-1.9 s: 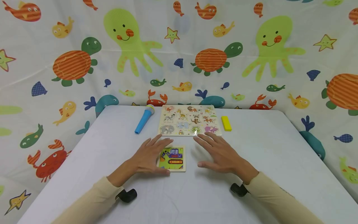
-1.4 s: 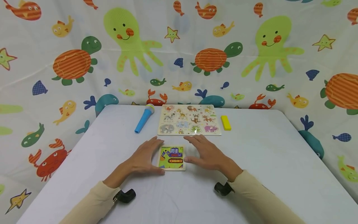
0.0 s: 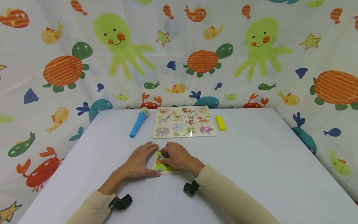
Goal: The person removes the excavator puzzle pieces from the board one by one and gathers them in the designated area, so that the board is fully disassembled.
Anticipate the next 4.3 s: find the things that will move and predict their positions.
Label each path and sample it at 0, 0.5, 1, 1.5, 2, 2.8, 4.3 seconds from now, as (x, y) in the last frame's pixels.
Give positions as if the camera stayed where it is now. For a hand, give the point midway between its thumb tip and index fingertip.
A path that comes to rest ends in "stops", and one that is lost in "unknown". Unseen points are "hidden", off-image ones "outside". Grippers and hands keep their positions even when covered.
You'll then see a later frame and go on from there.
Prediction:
green puzzle corner piece with excavator arm: (160, 154) (159, 153) (160, 154) (161, 153) (160, 153) (160, 152) (186, 148)
right hand: (157, 158) (157, 156) (157, 155) (157, 155) (157, 154) (157, 148) (185, 146)

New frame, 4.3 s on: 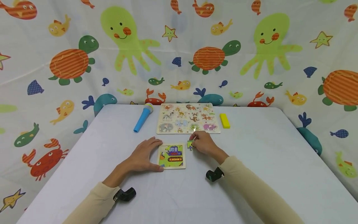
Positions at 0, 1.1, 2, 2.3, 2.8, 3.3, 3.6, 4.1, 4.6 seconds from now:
right hand: (189, 142) (187, 138) (186, 138) (186, 137) (180, 136) (170, 144) (166, 148) (164, 152) (164, 153)

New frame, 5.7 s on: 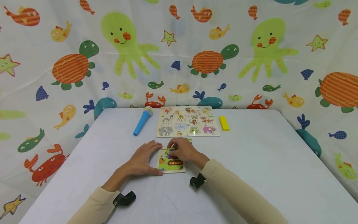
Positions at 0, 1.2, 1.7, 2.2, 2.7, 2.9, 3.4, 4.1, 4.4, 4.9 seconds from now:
puzzle edge piece with purple cab window: (172, 151) (171, 152) (172, 152) (180, 141) (194, 137) (195, 138) (195, 140) stops
right hand: (165, 152) (165, 155) (166, 155) (176, 144) (190, 139) (191, 138) (193, 139) (196, 141) stops

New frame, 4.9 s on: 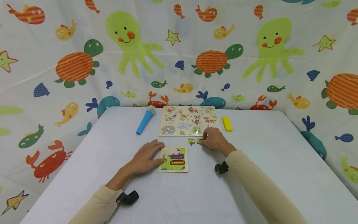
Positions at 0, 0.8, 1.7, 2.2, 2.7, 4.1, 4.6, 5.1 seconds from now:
right hand: (198, 142) (189, 143) (175, 154) (175, 156) (175, 157) (175, 152) (177, 151) (176, 149)

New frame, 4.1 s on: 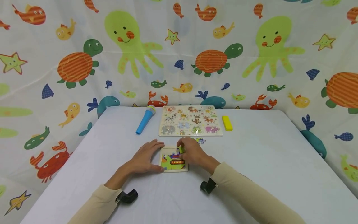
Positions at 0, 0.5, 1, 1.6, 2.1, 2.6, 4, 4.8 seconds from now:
green puzzle corner piece with purple cab edge: (182, 149) (183, 147) (183, 147) (196, 138) (209, 137) (209, 139) stops
right hand: (175, 152) (176, 150) (176, 148) (190, 140) (202, 136) (206, 138) (206, 140) (189, 140)

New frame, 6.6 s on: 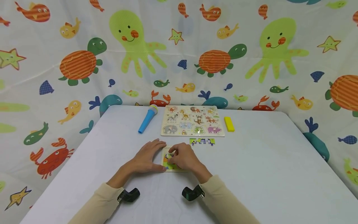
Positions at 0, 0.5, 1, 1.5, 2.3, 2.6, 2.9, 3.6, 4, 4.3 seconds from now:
green puzzle edge piece with excavator bucket: (167, 159) (167, 159) (167, 158) (167, 158) (168, 157) (172, 153) (179, 148) (192, 147) stops
right hand: (164, 158) (165, 159) (166, 159) (166, 159) (167, 154) (171, 150) (179, 146) (191, 144) (193, 147) (193, 147)

